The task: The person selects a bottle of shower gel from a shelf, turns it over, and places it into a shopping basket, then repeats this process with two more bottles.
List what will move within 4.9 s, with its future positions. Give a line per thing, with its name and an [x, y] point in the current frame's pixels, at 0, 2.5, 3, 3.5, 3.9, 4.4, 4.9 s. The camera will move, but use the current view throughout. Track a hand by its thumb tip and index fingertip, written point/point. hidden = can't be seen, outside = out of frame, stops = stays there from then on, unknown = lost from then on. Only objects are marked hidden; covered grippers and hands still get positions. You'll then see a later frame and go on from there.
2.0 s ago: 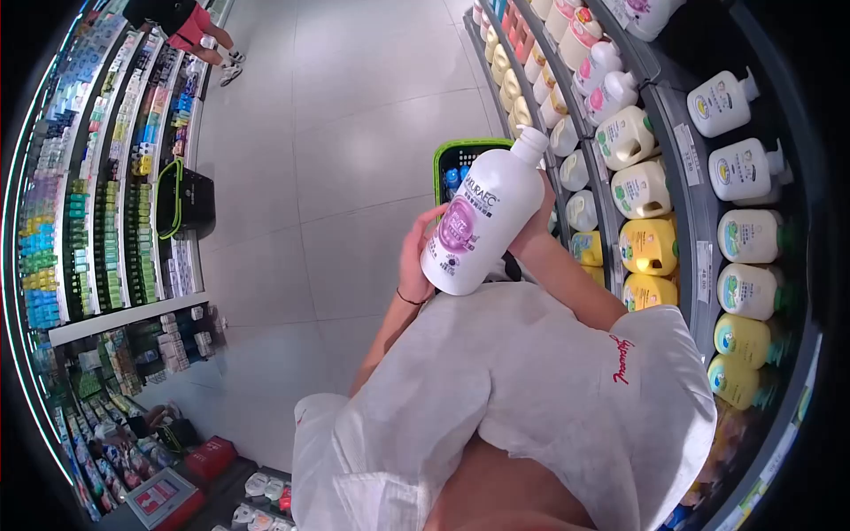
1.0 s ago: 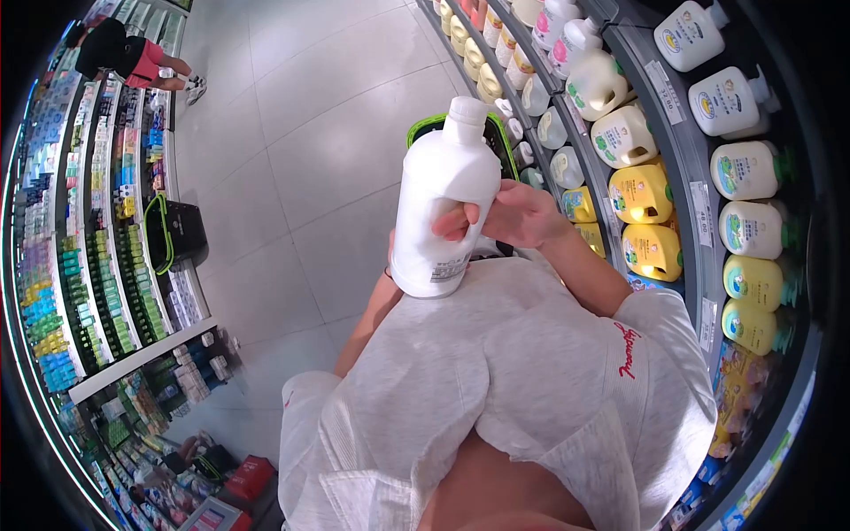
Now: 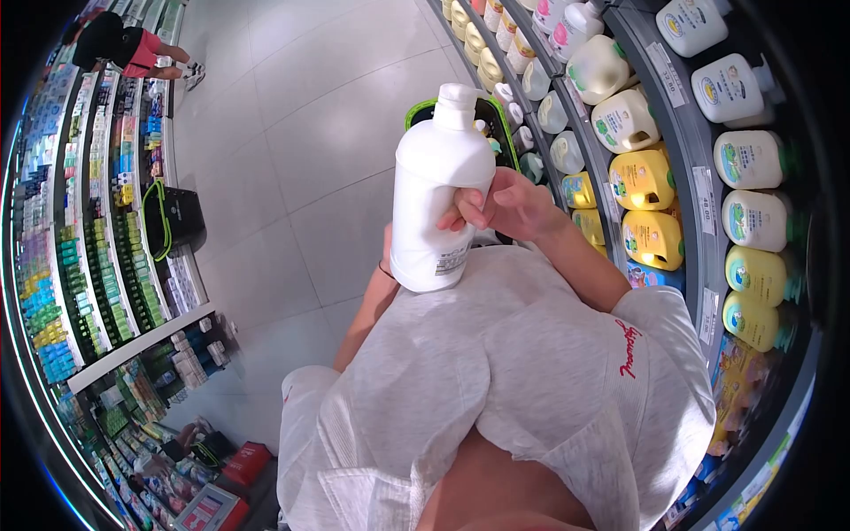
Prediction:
white pump bottle of shower gel with pink label: [441, 196] [443, 182] [444, 182] [454, 181] [486, 185] [493, 189] [491, 189]
right hand: [502, 199]/[474, 206] [476, 210]/[477, 189] [472, 208]/[477, 188] [521, 164]/[506, 175] [554, 188]/[528, 168] [534, 184]/[500, 131] [520, 157]/[495, 141]

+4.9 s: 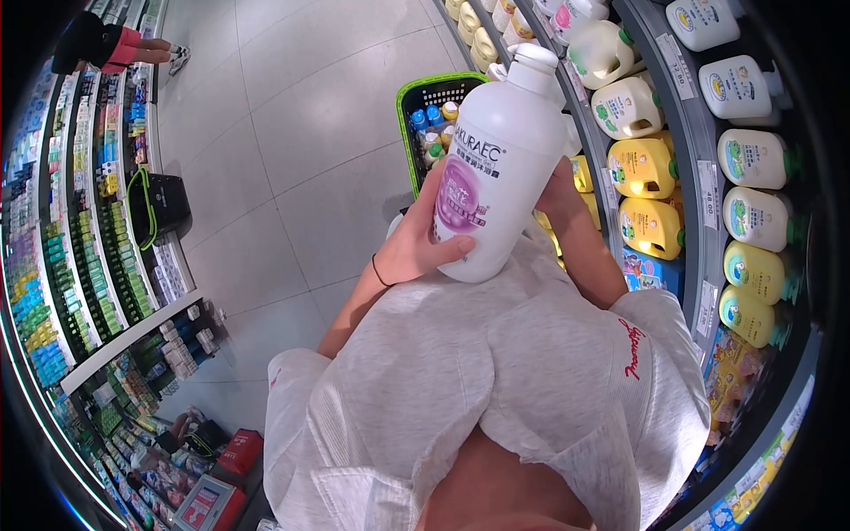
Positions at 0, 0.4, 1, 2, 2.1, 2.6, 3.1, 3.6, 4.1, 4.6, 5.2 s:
white pump bottle of shower gel with pink label: [497, 173] [494, 172] [498, 172] [496, 169] [503, 170] [516, 174] [545, 190] [546, 198] [524, 205] [489, 236] [483, 188]
left hand: [471, 243]/[453, 159] [476, 244]/[454, 157] [480, 241]/[456, 156] [482, 245]/[453, 157] [486, 243]/[456, 155] [479, 242]/[466, 161] [499, 255]/[497, 179] [495, 262]/[508, 205] [471, 192]/[488, 195] [475, 181]/[489, 181] [443, 183]/[441, 178]
right hand: [528, 139]/[501, 121] [524, 135]/[497, 116] [537, 134]/[497, 119] [516, 126]/[494, 116] [513, 131]/[493, 117] [520, 131]/[492, 124] [563, 153]/[543, 129] [579, 184]/[572, 165] [563, 189]/[563, 170] [498, 208]/[526, 172] [496, 168]/[498, 161]

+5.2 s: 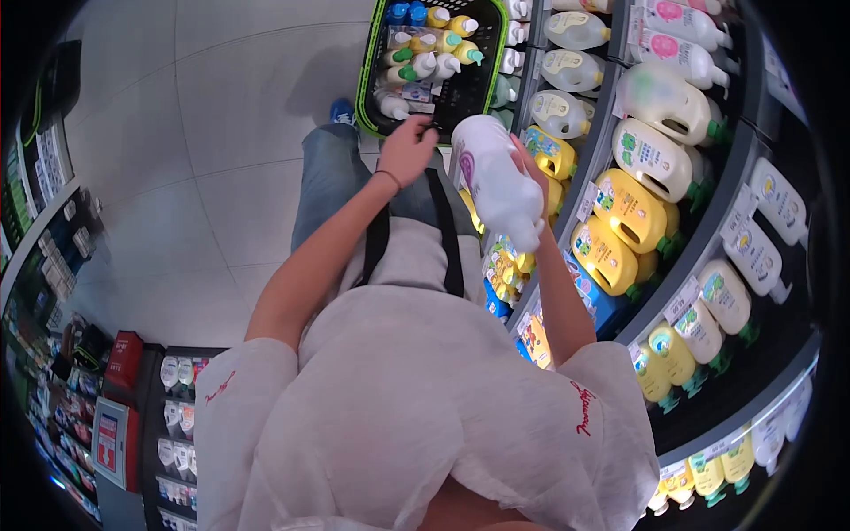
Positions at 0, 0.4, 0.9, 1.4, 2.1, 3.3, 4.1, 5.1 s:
white pump bottle of shower gel with pink label: [498, 179] [451, 109] [424, 98] [423, 97] [434, 74] stops
left hand: [433, 131]/[428, 118] [348, 182]/[338, 175] [374, 191]/[364, 185] [371, 187]/[362, 183] [350, 172]/[340, 168] [295, 138]/[297, 136] [301, 106]/[298, 104] [389, 64]/[384, 66]
right hand: [516, 155]/[514, 138] [453, 103]/[455, 93] [426, 96]/[425, 84] [429, 99]/[427, 86] [463, 154]/[461, 152] [452, 199]/[466, 189] [458, 180]/[463, 171] [507, 131]/[502, 125]

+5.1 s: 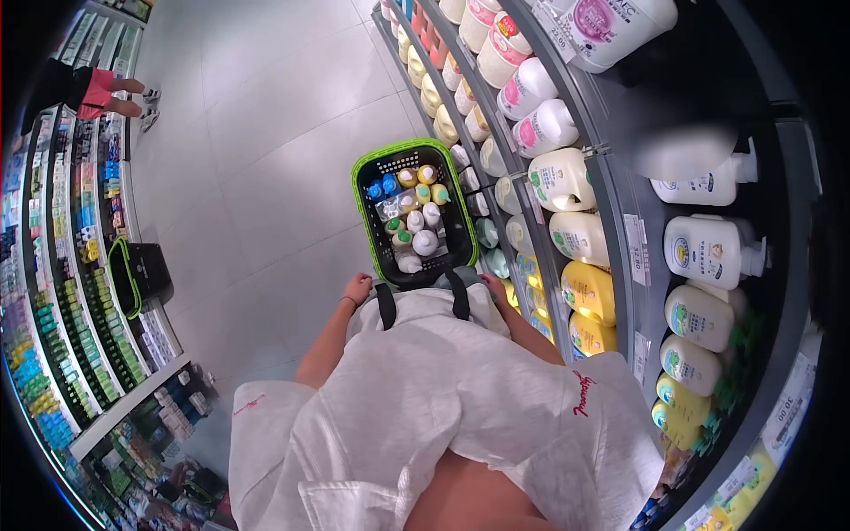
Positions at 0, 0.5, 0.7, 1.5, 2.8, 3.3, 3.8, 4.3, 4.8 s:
white pump bottle of shower gel with pink label: [615, 27] [615, 27] [615, 27] [615, 27] [569, 32] [414, 305] [433, 291] [422, 290] [410, 297]
left hand: [370, 279]/[371, 278] [367, 267]/[369, 266] [369, 266]/[371, 265] [370, 268]/[367, 267] [354, 276]/[356, 273] [331, 252]/[365, 223] [406, 327]/[402, 269] [409, 357]/[390, 276] [406, 328]/[348, 243]
right hand: [478, 280]/[476, 275] [476, 265]/[474, 262] [476, 259]/[474, 255] [695, 69]/[692, 51] [601, 8]/outside [444, 301]/[393, 270] [422, 237]/[402, 244] [407, 248]/[387, 261] [387, 261]/[352, 256]

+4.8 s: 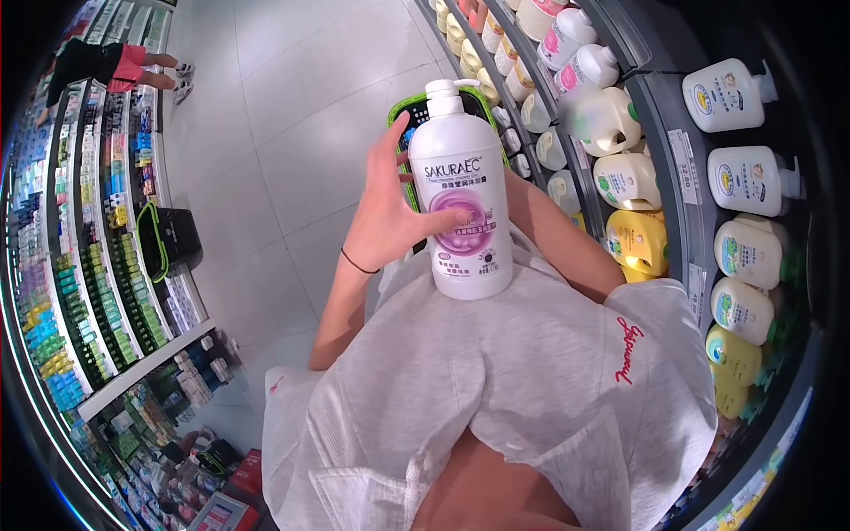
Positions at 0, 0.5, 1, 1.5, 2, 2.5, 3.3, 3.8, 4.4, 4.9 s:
white pump bottle of shower gel with pink label: [462, 199] [468, 201] [470, 196] [467, 195] [458, 198] [460, 195] [449, 164] [454, 193] [436, 194] [433, 177]
left hand: [462, 213]/[404, 120] [481, 232]/[425, 129] [459, 186]/[424, 116] [470, 247]/[422, 131] [422, 162]/[409, 137] [457, 216]/[413, 123] [513, 249]/[482, 250] [492, 315]/[456, 313] [380, 170]/[414, 164] [381, 147]/[430, 143]
right hand: [443, 140]/[405, 144] [454, 142]/[427, 150] [452, 141]/[429, 142] [454, 141]/[423, 149] [438, 150]/[415, 151] [443, 143]/[418, 146] [437, 156]/[420, 159] [427, 159]/[416, 170] [438, 148]/[424, 142] [462, 147]/[433, 103]

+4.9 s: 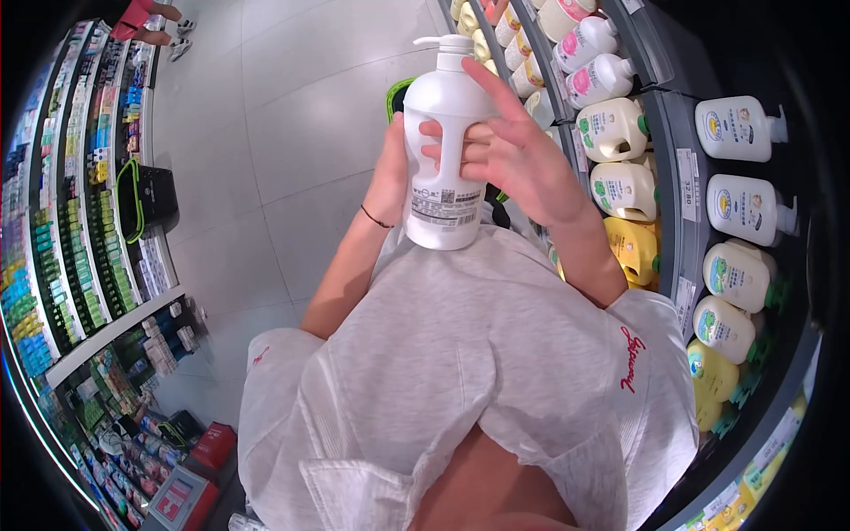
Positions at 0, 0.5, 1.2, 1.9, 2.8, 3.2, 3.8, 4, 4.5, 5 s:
white pump bottle of shower gel with pink label: [446, 153] [444, 164] [400, 181] [360, 213] [341, 182] [373, 185] [434, 180] [480, 180] [485, 168] [475, 167]
left hand: [396, 114]/[445, 119] [397, 129]/[443, 131] [368, 163]/[402, 160] [355, 248]/[359, 209] [309, 179]/[351, 155] [344, 180]/[378, 164] [427, 199]/[414, 179] [467, 193]/[465, 163] [482, 175]/[480, 154] [476, 185]/[462, 163]
right hand: [496, 122]/[464, 76] [487, 124]/[453, 91] [417, 139]/[408, 114] [355, 190]/[366, 156] [357, 195]/[371, 127] [412, 226]/[400, 159] [444, 188]/[434, 188] [483, 201]/[479, 191] [509, 165]/[493, 173] [487, 158]/[490, 170]

